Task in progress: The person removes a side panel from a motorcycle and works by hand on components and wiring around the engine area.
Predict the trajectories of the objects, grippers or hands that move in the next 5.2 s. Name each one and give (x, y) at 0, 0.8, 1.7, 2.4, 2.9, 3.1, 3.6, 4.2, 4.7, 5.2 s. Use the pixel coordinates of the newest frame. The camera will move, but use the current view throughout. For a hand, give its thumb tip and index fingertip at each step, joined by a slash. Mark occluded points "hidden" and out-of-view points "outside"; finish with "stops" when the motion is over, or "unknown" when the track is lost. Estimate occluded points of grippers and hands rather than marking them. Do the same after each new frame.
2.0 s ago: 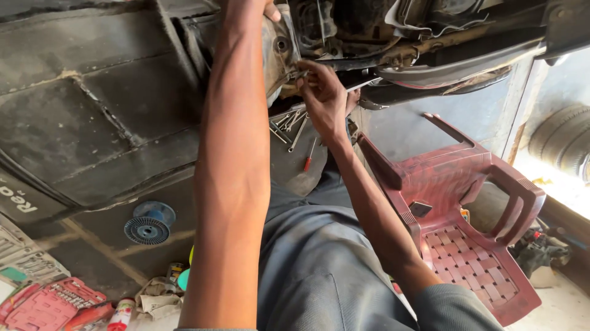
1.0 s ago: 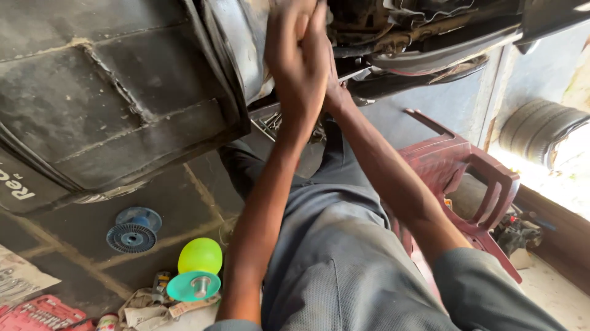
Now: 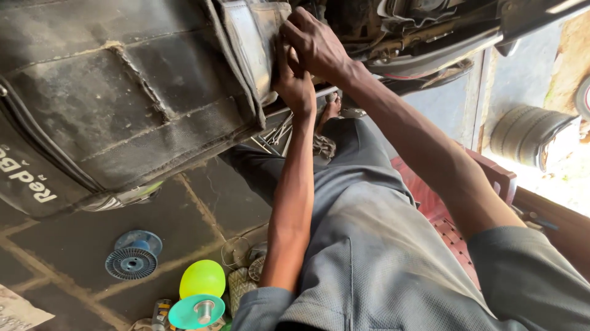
left hand: (304, 54)/(280, 37) (299, 54)/(276, 37) (296, 46)/(281, 38) (283, 72)/(288, 75) (280, 66)/(285, 66) (282, 67)/(286, 68) (285, 64)/(290, 66) (286, 61)/(293, 62) (303, 88)/(306, 88) (287, 3)/outside
right hand: (288, 52)/(287, 33) (284, 50)/(282, 28) (292, 33)/(297, 39) (299, 30)/(294, 26) (286, 51)/(280, 33) (281, 40)/(282, 35) (287, 35)/(288, 31) (286, 40)/(282, 35) (284, 39)/(281, 31) (290, 41)/(281, 29)

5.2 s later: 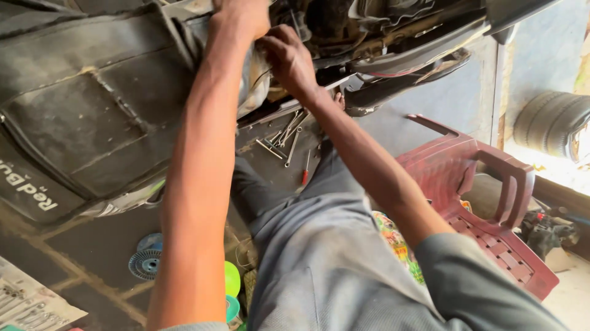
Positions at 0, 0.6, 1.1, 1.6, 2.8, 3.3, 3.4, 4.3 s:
left hand: (265, 13)/(259, 6) (242, 31)/(235, 19) unknown
right hand: (268, 49)/(257, 39) (264, 46)/(262, 41) (267, 54)/(264, 37) (258, 45)/(274, 43) (264, 50)/(274, 51) (265, 53)/(269, 36) (269, 52)/(268, 37) (265, 48)/(273, 44)

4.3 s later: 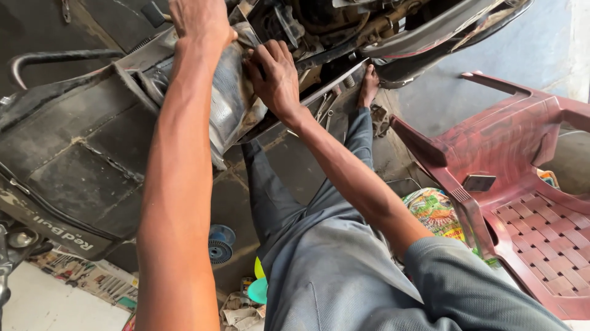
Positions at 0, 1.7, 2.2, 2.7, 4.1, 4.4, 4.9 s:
right hand: (250, 64)/(256, 59) (257, 66)/(252, 56) (257, 69)/(243, 62) (246, 78)/(242, 68) (245, 58)/(244, 59) (249, 64)/(236, 55) (246, 56)/(248, 51)

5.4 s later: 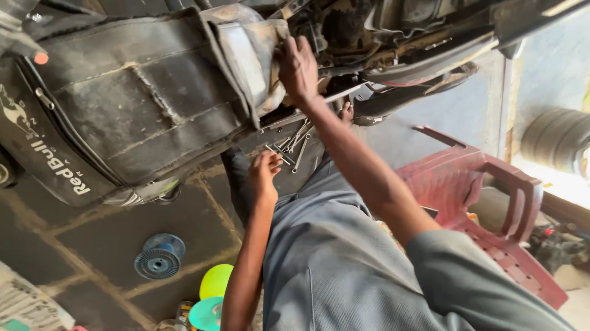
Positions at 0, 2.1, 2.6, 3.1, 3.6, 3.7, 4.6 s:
silver open-ended spanner: hidden (300, 146) (288, 145) (298, 146) (366, 149) (369, 144) (286, 56)
right hand: (282, 51)/(286, 44) (294, 154)/(296, 158) (288, 146)/(292, 144) (302, 143)/(300, 145) (366, 149)/(360, 145) (370, 143)/(363, 137) (287, 56)/(280, 50)

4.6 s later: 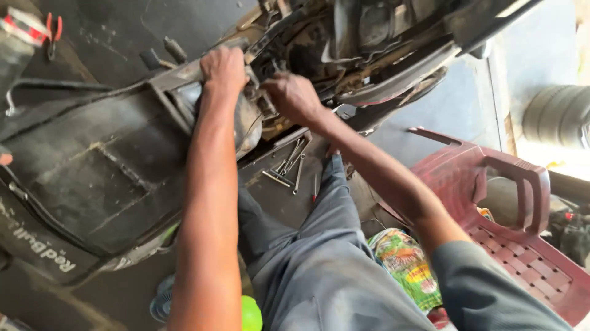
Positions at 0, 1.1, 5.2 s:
silver open-ended spanner: (267, 91) (266, 104) (265, 102)
left hand: (243, 75)/(235, 63) (243, 61)/(239, 59) unknown
right hand: (267, 92)/(260, 88) (264, 102)/(262, 101) (268, 99)/(270, 104)

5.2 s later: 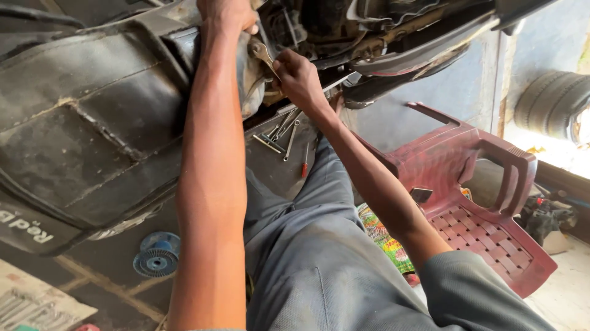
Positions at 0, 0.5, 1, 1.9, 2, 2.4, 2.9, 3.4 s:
silver open-ended spanner: (270, 63) (264, 51) (262, 51) (283, 44) (277, 39) (264, 21) (265, 51) (269, 32)
right hand: (276, 60)/(277, 65) (258, 55)/(254, 40) (255, 54)/(261, 46) (284, 48)/(281, 34) (279, 47)/(272, 35) (278, 36)/(259, 27) (263, 50)/(269, 52) (273, 32)/(271, 30)

